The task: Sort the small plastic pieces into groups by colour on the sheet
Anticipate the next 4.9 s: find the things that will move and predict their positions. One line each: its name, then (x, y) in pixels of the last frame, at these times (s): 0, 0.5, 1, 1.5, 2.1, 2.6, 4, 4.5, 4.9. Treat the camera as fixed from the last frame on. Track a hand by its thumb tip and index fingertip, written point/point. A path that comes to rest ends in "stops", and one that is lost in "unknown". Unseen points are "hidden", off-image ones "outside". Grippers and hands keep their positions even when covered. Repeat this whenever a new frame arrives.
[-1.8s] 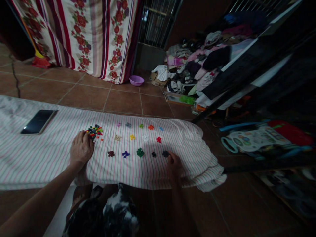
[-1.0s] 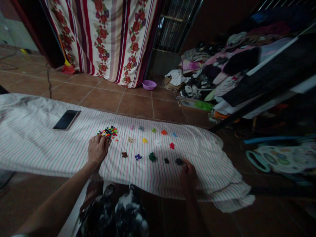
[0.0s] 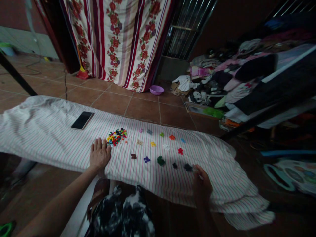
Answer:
small red plastic piece: hidden hidden hidden (115, 143) (115, 144) (125, 143) (183, 150) stops
right hand: (198, 171)/(196, 166) (139, 165)/(135, 164) (120, 151)/(115, 147) (115, 146)/(115, 146) (115, 148)/(113, 147) (125, 145)/(124, 143) (187, 152)/(184, 149) (185, 153)/(180, 151) (185, 153)/(181, 150)

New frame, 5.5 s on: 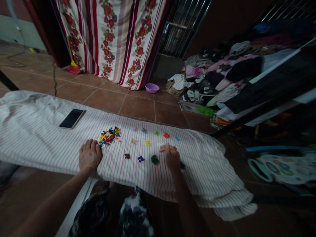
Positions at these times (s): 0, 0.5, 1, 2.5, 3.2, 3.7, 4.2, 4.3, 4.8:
small orange plastic piece: (120, 142) (120, 142) (119, 139) (170, 136) stops
left hand: (99, 146)/(98, 142) (98, 146)/(97, 142) (98, 146)/(97, 142) (98, 146)/(97, 142) (100, 147)/(98, 140) (101, 146)/(99, 139) (103, 146)/(100, 138) (103, 147)/(101, 137) (107, 148)/(105, 138)
right hand: (167, 145)/(161, 152) (132, 144)/(127, 141) (119, 141)/(116, 140) (171, 138)/(168, 136) (172, 138)/(168, 136) (160, 132)/(156, 129) (122, 135)/(117, 132) stops

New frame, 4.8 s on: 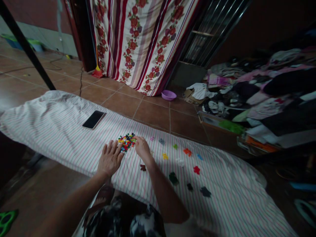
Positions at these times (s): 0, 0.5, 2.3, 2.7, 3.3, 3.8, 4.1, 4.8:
small dark grey plastic piece: hidden (135, 134) (210, 199) (213, 201) (210, 195) hidden hidden hidden
left hand: (122, 155)/(122, 144) (125, 156)/(126, 145) (121, 160)/(123, 154) unknown
right hand: (137, 142)/(133, 138) (137, 135)/(133, 134) (215, 204)/(207, 195) (222, 209)/(213, 200) (218, 201)/(212, 194) (175, 163)/(171, 160) (143, 141)/(137, 138) (135, 134)/(132, 134)

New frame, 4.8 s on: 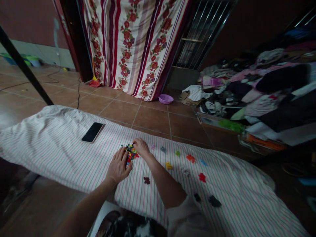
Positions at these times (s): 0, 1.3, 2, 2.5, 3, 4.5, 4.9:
small black plastic piece: (133, 144) (203, 204) (187, 196) (202, 202) (199, 199) stops
left hand: (130, 163)/(129, 153) (129, 176)/(130, 168) (129, 176)/(130, 164) (128, 175)/(128, 163) (127, 176)/(128, 163) (128, 172)/(127, 160) (128, 171)/(125, 159)
right hand: (135, 145)/(132, 144) (205, 211)/(201, 203) (189, 200)/(184, 194) (205, 206)/(199, 199) (201, 203)/(195, 194) (199, 197)/(195, 191) (152, 171)/(147, 169)

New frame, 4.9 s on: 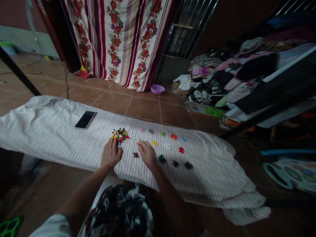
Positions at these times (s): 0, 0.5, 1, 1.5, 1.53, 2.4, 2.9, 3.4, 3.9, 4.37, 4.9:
small dark plastic piece: hidden hidden (123, 141) (128, 141) (129, 142) (162, 158) (173, 161) (175, 164) (165, 161) (191, 167) (191, 167)
left hand: (120, 149)/(117, 139) (120, 148)/(118, 138) (120, 149)/(118, 138) (120, 149)/(119, 140) (120, 150)/(119, 140) (119, 151)/(120, 142) (119, 151)/(121, 146) (119, 152)/(120, 151) (119, 151)/(120, 150) (119, 152)/(120, 146) (119, 152)/(120, 149)
right hand: (140, 146)/(136, 145) (127, 141)/(123, 139) (125, 141)/(124, 140) (130, 143)/(127, 141) (130, 144)/(128, 142) (164, 160)/(161, 156) (174, 163)/(172, 159) (176, 164)/(173, 162) (166, 162)/(163, 159) (192, 168)/(190, 164) (195, 168)/(190, 163)

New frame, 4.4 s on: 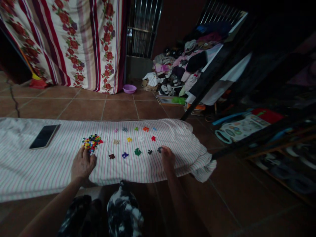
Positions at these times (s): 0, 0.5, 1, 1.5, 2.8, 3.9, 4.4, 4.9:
small beige plastic piece: hidden hidden hidden hidden hidden (96, 145) (107, 140) (115, 139)
left hand: (93, 158)/(93, 152) (92, 158)/(93, 155) (93, 158)/(94, 154) (92, 158)/(93, 156) (90, 154)/(88, 148) (92, 156)/(91, 150) stops
right hand: (162, 150)/(161, 147) (165, 150)/(161, 147) (156, 150)/(158, 146) (158, 149)/(158, 147) (108, 148)/(106, 149) (97, 148)/(95, 148) (108, 141)/(107, 141) (117, 139)/(115, 141)

